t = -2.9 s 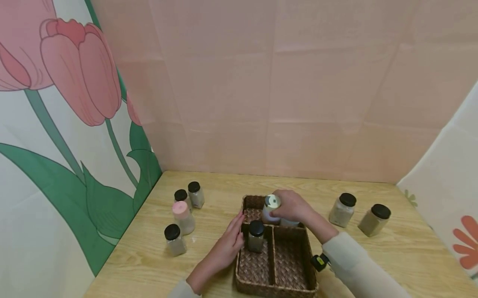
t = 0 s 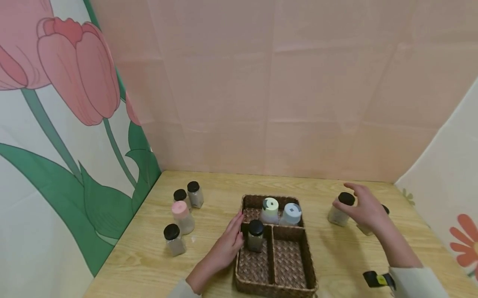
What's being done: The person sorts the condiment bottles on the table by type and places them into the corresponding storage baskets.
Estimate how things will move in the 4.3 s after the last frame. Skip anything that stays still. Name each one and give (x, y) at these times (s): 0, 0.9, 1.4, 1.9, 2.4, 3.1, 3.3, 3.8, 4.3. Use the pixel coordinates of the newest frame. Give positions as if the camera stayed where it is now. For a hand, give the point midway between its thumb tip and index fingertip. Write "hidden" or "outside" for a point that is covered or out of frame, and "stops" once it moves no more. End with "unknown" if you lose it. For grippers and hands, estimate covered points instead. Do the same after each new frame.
black-lidded glass jar of pale seasoning: (341, 209) (342, 209) (341, 209) (341, 209) (342, 208) (338, 206) (334, 208) (327, 213) (316, 216)
right hand: (349, 192) (358, 200) (357, 202) (356, 206) (355, 203) (351, 202) (346, 203) (337, 208) (327, 210)

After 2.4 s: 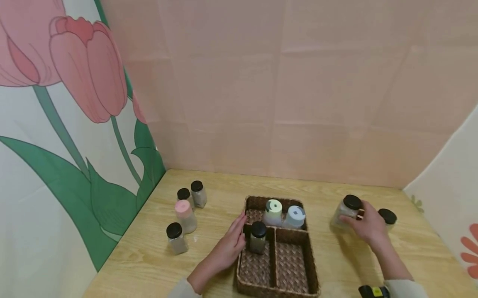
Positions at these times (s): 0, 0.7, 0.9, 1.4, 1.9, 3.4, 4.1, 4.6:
black-lidded glass jar of pale seasoning: (347, 213) (343, 211) (339, 212) (331, 217) (320, 219) (284, 231) (267, 237) (262, 240)
right hand: (360, 208) (356, 207) (352, 208) (341, 212) (331, 215) (295, 225) (279, 232) (272, 235)

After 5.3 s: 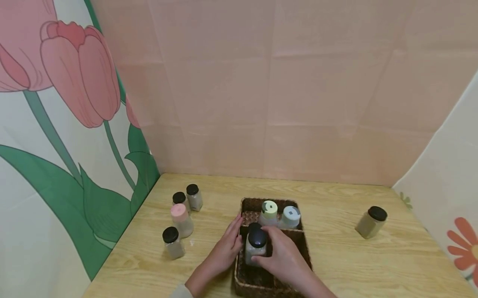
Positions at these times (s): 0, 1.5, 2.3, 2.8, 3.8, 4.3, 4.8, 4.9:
black-lidded glass jar of pale seasoning: (256, 248) (251, 254) stops
right hand: (267, 242) (262, 251) (264, 254) (285, 237) (343, 225) (373, 223) (388, 220) (389, 219)

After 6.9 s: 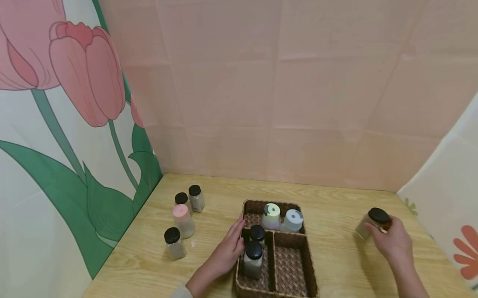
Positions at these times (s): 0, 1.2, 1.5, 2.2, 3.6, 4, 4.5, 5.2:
black-lidded glass jar of brown seasoning: (371, 224) (345, 222) (336, 225) (306, 237) (270, 262) (260, 269) (254, 271) (252, 274)
right hand: (388, 219) (360, 218) (349, 220) (319, 231) (279, 255) (268, 264) (262, 267) (261, 274)

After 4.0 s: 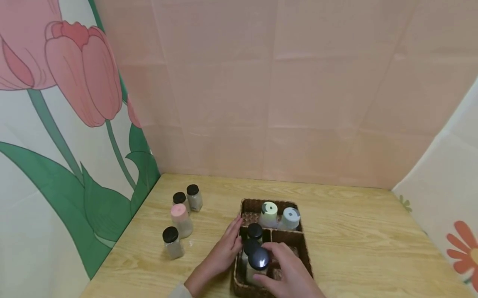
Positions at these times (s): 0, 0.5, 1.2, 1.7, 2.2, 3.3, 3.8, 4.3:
black-lidded glass jar of brown seasoning: (258, 267) (252, 269) (250, 272) stops
right hand: (266, 261) (260, 265) (259, 272) (259, 274) (262, 274) (310, 259) (311, 262) (311, 262)

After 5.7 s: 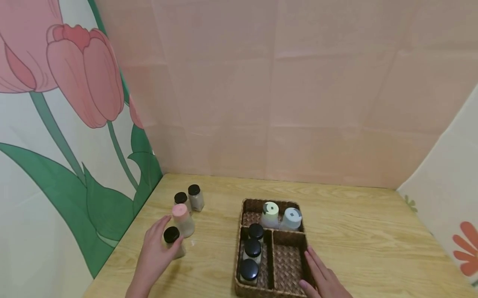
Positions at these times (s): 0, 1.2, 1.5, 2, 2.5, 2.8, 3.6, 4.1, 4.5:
small black-lidded glass spice jar: (175, 243) (174, 242) (175, 243) (188, 236) (211, 230) (222, 227) (261, 222) (279, 225) (285, 228)
left hand: (188, 226) (188, 237) (189, 238) (205, 230) (228, 226) (240, 223) (280, 221) (298, 224) (304, 230)

